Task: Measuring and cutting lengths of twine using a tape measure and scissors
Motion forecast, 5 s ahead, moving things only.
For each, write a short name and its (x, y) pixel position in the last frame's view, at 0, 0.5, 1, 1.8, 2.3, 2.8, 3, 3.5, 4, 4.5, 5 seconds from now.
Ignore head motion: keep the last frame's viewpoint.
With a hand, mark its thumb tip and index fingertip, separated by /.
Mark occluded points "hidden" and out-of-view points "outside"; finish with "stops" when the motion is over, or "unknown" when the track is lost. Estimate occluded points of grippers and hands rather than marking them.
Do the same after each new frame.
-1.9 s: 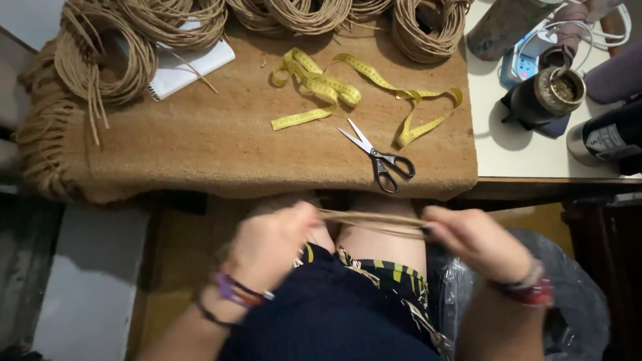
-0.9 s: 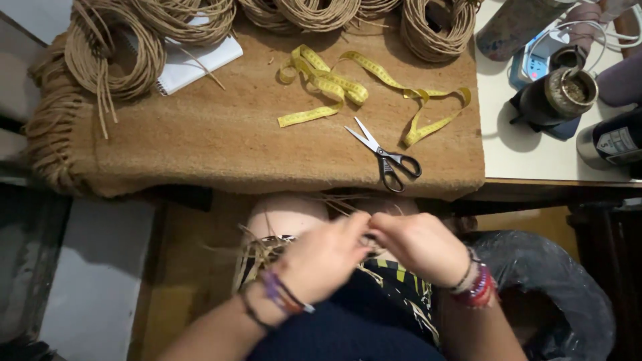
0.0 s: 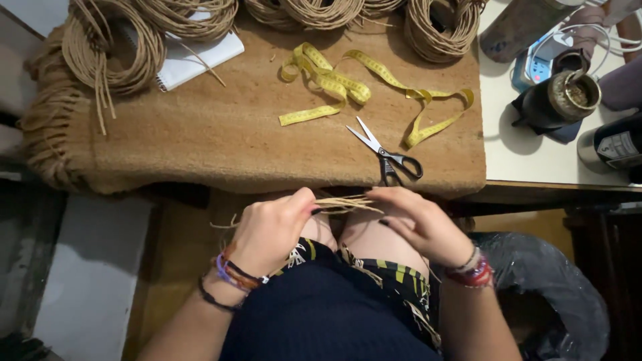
bunch of tan twine strands: (339, 205) (339, 193) (337, 202) (345, 181) (341, 200) (336, 192) (339, 201) (348, 212) (345, 215) (336, 205) (314, 201)
left hand: (313, 211)/(308, 211) (293, 199)/(293, 200) (305, 207)/(300, 208) (255, 183)/(256, 181) (312, 200)/(307, 202) (304, 199)/(301, 200) (319, 207)/(316, 205) (294, 222)/(292, 218) (348, 238)/(338, 236) (309, 209)/(305, 218) (271, 197)/(261, 204)
right hand: (386, 215)/(367, 193) (390, 201)/(375, 205) (367, 218)/(358, 191) (439, 178)/(427, 177) (374, 219)/(368, 199) (381, 211)/(372, 180) (354, 230)/(358, 177) (390, 229)/(371, 220) (355, 230)/(342, 221) (368, 212)/(359, 209) (357, 209)/(360, 224)

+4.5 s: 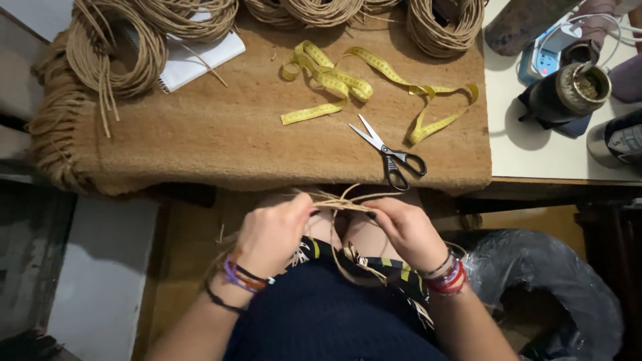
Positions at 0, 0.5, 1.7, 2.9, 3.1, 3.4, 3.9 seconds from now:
bunch of tan twine strands: (339, 204) (316, 199) (320, 209) (322, 185) (329, 185) (343, 188) (346, 192)
left hand: (311, 208)/(308, 216) (272, 196)/(263, 203) (294, 217)/(302, 214) (247, 184)/(258, 179) (248, 181)/(259, 177) (271, 189)/(282, 185) (263, 185)/(270, 180)
right hand: (371, 210)/(361, 207) (360, 207)/(364, 222) (361, 213)/(348, 201) (400, 209)/(391, 189) (419, 206)/(408, 198) (428, 194)/(420, 183) (458, 222)/(455, 214)

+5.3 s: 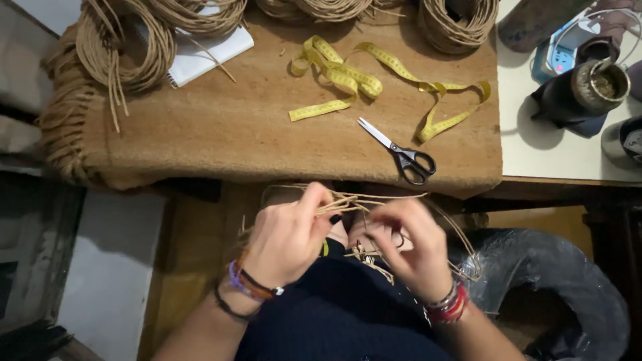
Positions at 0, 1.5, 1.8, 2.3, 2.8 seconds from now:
bunch of tan twine strands: (351, 204) (366, 206) (363, 204) (368, 200) (370, 211)
left hand: (331, 212)/(328, 207) (281, 179)/(289, 172) (286, 171)/(285, 148) (276, 170)/(275, 170) (348, 216)/(362, 200)
right hand: (371, 232)/(370, 213) (448, 212)/(429, 219) (436, 206)/(419, 209) (462, 209)/(444, 217) (422, 203)/(404, 208)

